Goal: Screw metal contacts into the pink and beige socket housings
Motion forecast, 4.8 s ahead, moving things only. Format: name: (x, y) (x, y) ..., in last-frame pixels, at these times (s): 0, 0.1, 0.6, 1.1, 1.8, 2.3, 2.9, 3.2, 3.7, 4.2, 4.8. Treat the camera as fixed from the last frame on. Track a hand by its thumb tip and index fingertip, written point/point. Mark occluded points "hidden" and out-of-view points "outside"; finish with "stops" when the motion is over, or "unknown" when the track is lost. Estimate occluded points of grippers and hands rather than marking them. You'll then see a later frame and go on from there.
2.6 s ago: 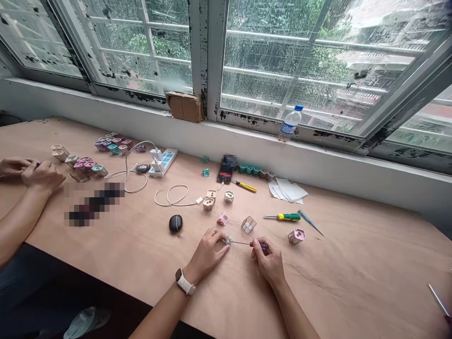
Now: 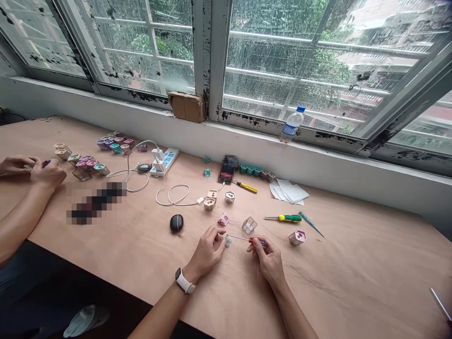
left hand: (224, 239)/(227, 234) (225, 239)/(228, 235) (227, 239)/(228, 239) (227, 240)/(227, 243) (227, 242)/(226, 244) (226, 242)/(226, 244) (227, 242)/(228, 244) (228, 242)/(228, 244) (229, 246)/(230, 235) stops

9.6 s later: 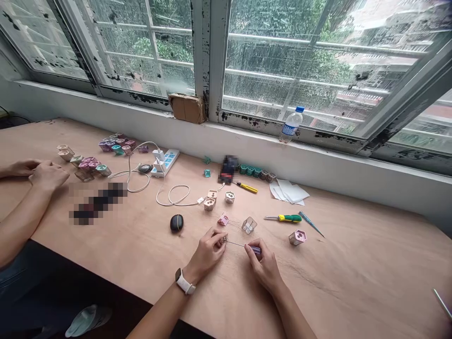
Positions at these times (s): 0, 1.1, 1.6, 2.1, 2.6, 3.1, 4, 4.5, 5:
small grey socket core with metal contacts: (224, 239) (224, 239) (224, 240) (226, 240) (234, 249) (233, 251) (237, 248) stops
pink socket faceplate: (223, 219) (223, 219) (223, 219) (223, 219) (223, 219) (223, 219) (228, 233) (232, 247) (233, 247)
left hand: (224, 241)/(231, 234) (225, 241)/(231, 234) (226, 241)/(231, 235) (227, 243)/(231, 236) (233, 254)/(235, 242) (218, 232)/(220, 221) (227, 237)/(231, 223) (230, 255)/(237, 236) (229, 252)/(241, 239)
right hand: (247, 246)/(248, 251) (246, 247)/(247, 249) (254, 241)/(254, 250) (254, 240)/(255, 242) (241, 253)/(239, 252) (235, 256)/(233, 248) (238, 253)/(236, 245) stops

